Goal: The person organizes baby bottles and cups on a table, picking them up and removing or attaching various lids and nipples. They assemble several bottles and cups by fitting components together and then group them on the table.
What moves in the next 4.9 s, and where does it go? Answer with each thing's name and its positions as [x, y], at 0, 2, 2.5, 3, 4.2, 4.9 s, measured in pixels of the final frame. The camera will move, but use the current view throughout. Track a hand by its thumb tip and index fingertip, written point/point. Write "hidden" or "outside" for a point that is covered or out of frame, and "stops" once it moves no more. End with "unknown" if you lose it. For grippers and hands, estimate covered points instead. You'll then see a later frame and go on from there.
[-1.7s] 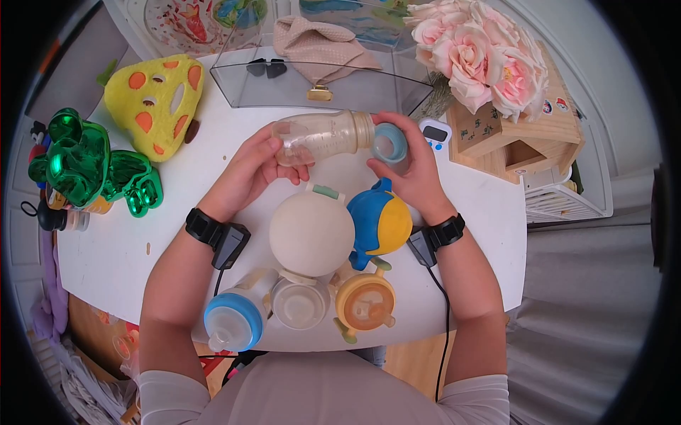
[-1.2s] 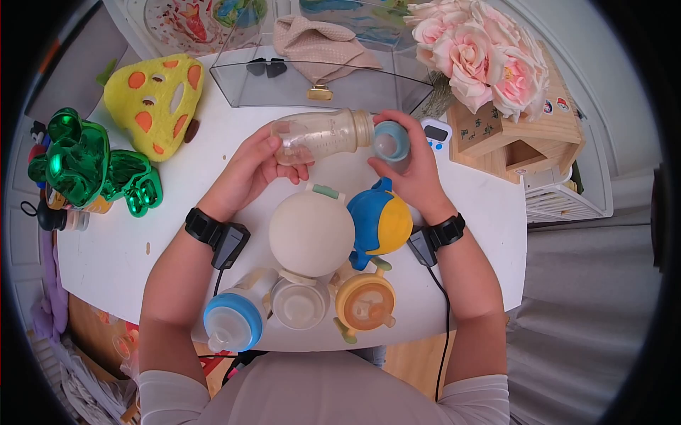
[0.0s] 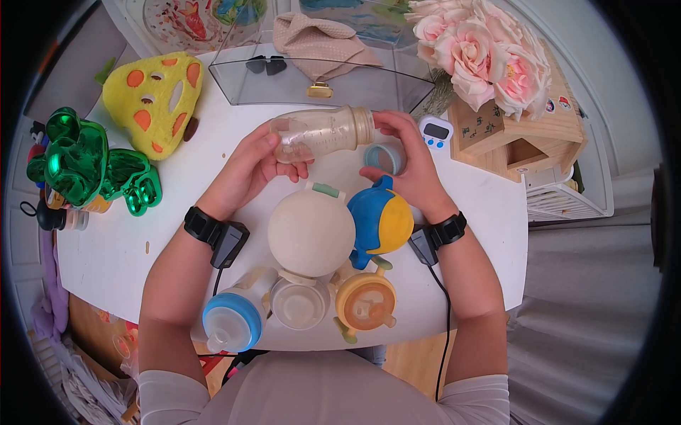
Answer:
amber-tinted baby bottle without handles: [321, 133] hidden hidden [321, 134] [325, 133] [271, 106]
pale blue nipple cap: [383, 160] [376, 160] [380, 157] [382, 155] [474, 169] [472, 180]
right hand: [362, 173]/[374, 117] [380, 141]/[379, 125] [384, 137]/[380, 128] [387, 134]/[380, 127] [473, 169]/[481, 151] [467, 181]/[476, 161]

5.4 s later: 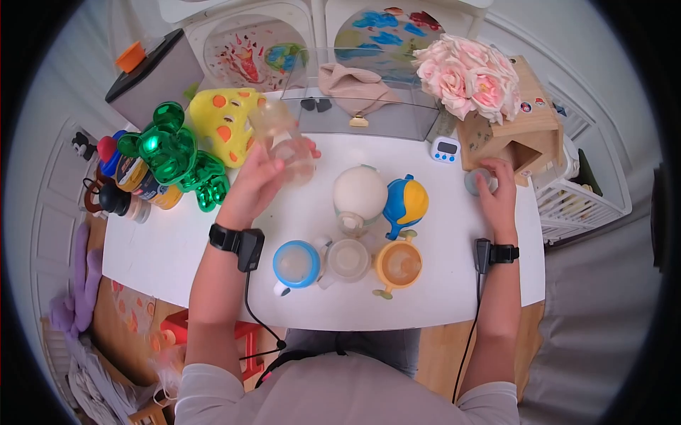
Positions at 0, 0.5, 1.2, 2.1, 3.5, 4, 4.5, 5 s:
amber-tinted baby bottle without handles: [283, 141] [310, 207] [314, 215] stops
baby bottle with blue and white handles: [301, 262] [301, 262] [301, 262] [290, 264] [263, 254] [306, 125] [348, 142] [361, 157]
bright blue nipple cap: [296, 265] [296, 265] [296, 265] [286, 260] [232, 239] [323, 89] [380, 114] [406, 141]
left hand: [282, 164]/[295, 120] [309, 236]/[324, 187] [296, 240]/[322, 198] [274, 314]/[265, 257] [283, 270]/[268, 235] [307, 156]/[302, 126] [341, 166]/[347, 137] [349, 184]/[356, 143]
right hand: [481, 177]/[484, 163] [482, 177]/[485, 164] [480, 179]/[483, 165] [439, 202]/[437, 191] [448, 182]/[438, 180] [446, 184]/[439, 180] [440, 154]/[433, 149] [416, 139]/[411, 137]

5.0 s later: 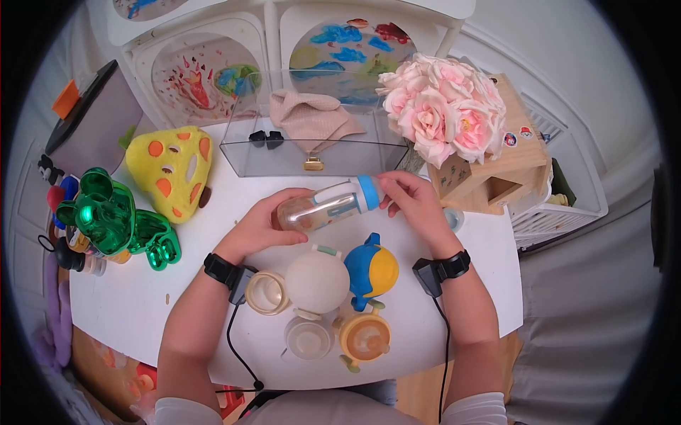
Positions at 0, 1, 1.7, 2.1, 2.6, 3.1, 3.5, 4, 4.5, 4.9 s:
baby bottle with blue and white handles: [318, 207] [324, 209] [319, 203] [319, 201] [319, 199] [321, 200] [314, 197] [208, 209] [207, 347] [238, 352]
bright blue nipple cap: [370, 192] [375, 202] [371, 198] [381, 191] [440, 216] [425, 221] [427, 226] [429, 247] stops
left hand: [305, 243]/[312, 191] [308, 238]/[307, 201] [291, 204]/[302, 198] [282, 195]/[301, 198] [281, 194]/[298, 195] [281, 195]/[298, 195] [273, 208]/[292, 187] [194, 272]/[189, 183] [232, 373]/[209, 315] [261, 365]/[241, 322]
right hand: [381, 184]/[376, 179] [372, 199]/[375, 181] [370, 201]/[373, 178] [376, 215]/[379, 170] [440, 231]/[441, 201] [435, 230]/[426, 207] [444, 224]/[439, 204] [441, 235]/[436, 214] [412, 265]/[405, 245] [353, 309]/[327, 275]

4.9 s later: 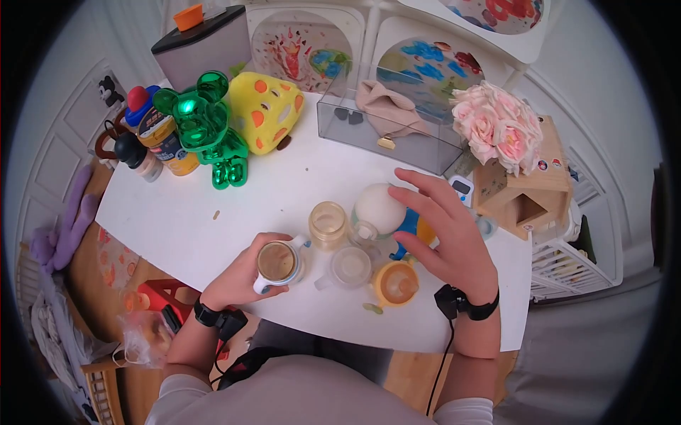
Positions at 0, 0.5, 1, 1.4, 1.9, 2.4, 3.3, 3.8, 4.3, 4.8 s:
baby bottle with blue and white handles: [280, 261] [293, 254] stops
tall clear printed bottle: hidden hidden [397, 178] [393, 164] [386, 169] stops
white and green dome lid with straw: [379, 209] [381, 212] [448, 168] [442, 173] [432, 178] [429, 173] [429, 189] [435, 179] [468, 180] [568, 253]
left hand: [288, 291]/[288, 243] [278, 281]/[285, 238] [316, 166]/[329, 163] [353, 154]/[373, 155] [365, 178]/[368, 158] [353, 147]/[363, 162] [355, 152]/[364, 166] [347, 144]/[363, 161] stops
right hand: [401, 237]/[396, 192] [382, 241]/[390, 191] [436, 188]/[468, 155] [434, 176]/[450, 157] [432, 174]/[429, 167] [439, 183]/[439, 153] [446, 171]/[442, 159] [433, 192]/[442, 161] [460, 201]/[476, 164] [573, 256]/[578, 245]

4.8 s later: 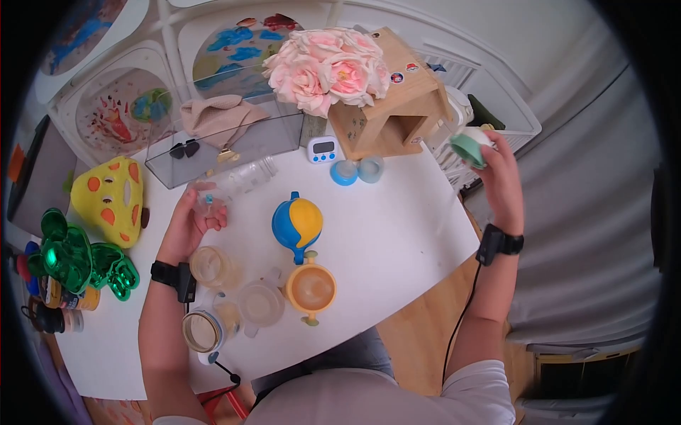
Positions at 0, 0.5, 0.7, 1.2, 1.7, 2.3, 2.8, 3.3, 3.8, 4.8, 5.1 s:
tall clear printed bottle: [236, 183] [235, 183] [236, 182] [238, 181] [238, 181] [239, 182] [239, 181] [239, 181] [240, 182] [232, 199] [241, 228]
white and green dome lid with straw: [471, 147] [402, 143] [394, 143] [393, 137] [393, 138] [394, 133] [391, 131] [393, 130] [387, 133] stops
right hand: [479, 147]/[478, 133] [396, 140]/[418, 138] [387, 141]/[412, 138] [402, 145]/[413, 135] [405, 151]/[407, 136] [412, 149]/[406, 129] [402, 149]/[406, 122] [403, 148]/[411, 132] [412, 139]/[419, 133] [243, 216]/[211, 162] [255, 253]/[217, 207]

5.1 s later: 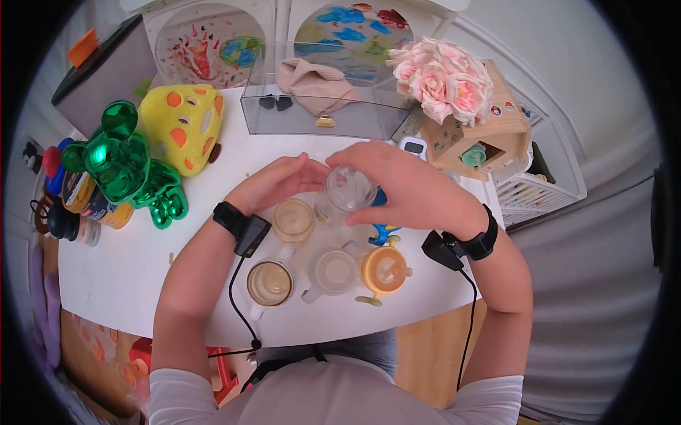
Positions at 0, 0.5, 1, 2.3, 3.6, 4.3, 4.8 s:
tall clear printed bottle: [345, 193] [343, 209] stops
baby bottle with white handles: [334, 269] [334, 269] [334, 269] [360, 131] [318, 143] [315, 137] [313, 137]
white nipple cap with weighted straw: [336, 271] [336, 271] hidden [416, 128] [352, 130] [464, 86] [527, 186]
left hand: [302, 151]/[332, 172] [307, 158]/[331, 187] [310, 161]/[332, 189] [298, 145]/[330, 154] [284, 132]/[314, 148] [281, 131]/[309, 151] [280, 131]/[309, 151]
right hand: [355, 220]/[333, 165] [359, 229]/[343, 166] [351, 294]/[313, 255] [411, 130]/[411, 109] [341, 129]/[346, 110] [449, 115]/[447, 62] [524, 199]/[534, 166]

